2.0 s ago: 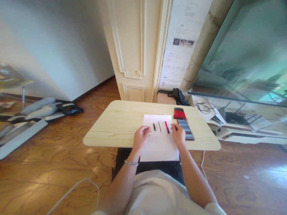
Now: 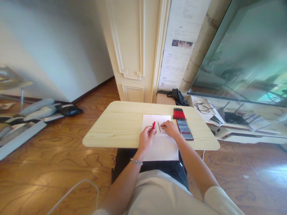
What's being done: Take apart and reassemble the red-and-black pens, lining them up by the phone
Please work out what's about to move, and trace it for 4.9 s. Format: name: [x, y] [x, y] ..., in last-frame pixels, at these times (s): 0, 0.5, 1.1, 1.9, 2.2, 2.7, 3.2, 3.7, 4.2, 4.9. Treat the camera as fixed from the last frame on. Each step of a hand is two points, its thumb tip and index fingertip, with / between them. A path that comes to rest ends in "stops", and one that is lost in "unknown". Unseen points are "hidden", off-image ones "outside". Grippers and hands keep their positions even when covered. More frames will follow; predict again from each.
thin pen ink refill: [159, 127] [159, 127] [159, 127] [161, 121] [162, 119] [159, 118] [157, 121] stops
right hand: [163, 127]/[161, 126] [162, 122]/[161, 121] [159, 125]/[157, 124] [159, 126]/[161, 126] [161, 118]/[160, 117] [159, 117]/[159, 116] [157, 121]/[157, 124] [156, 122]/[157, 124] [156, 125]/[157, 126] [161, 121]/[159, 121]

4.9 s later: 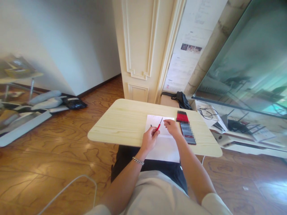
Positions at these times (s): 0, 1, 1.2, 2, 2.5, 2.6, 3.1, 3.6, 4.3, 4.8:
right hand: [165, 122]/[163, 122] [166, 116]/[165, 115] [165, 118]/[164, 119] [152, 123]/[153, 124] [154, 122]/[155, 123] [154, 122]/[155, 123] [162, 117]/[160, 117] [166, 114]/[165, 115] [165, 117]/[164, 116] [161, 123]/[160, 121]

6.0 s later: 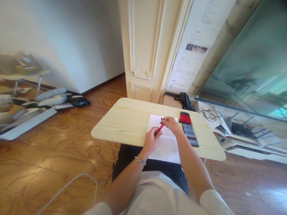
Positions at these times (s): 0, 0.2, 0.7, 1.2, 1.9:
black pen grip section: [162, 122] [171, 114] [170, 114] [170, 114] [168, 117]
right hand: [162, 121]/[161, 121] [173, 112]/[171, 111] [173, 112]/[172, 110] [173, 112]/[172, 110] [170, 115]/[169, 113]

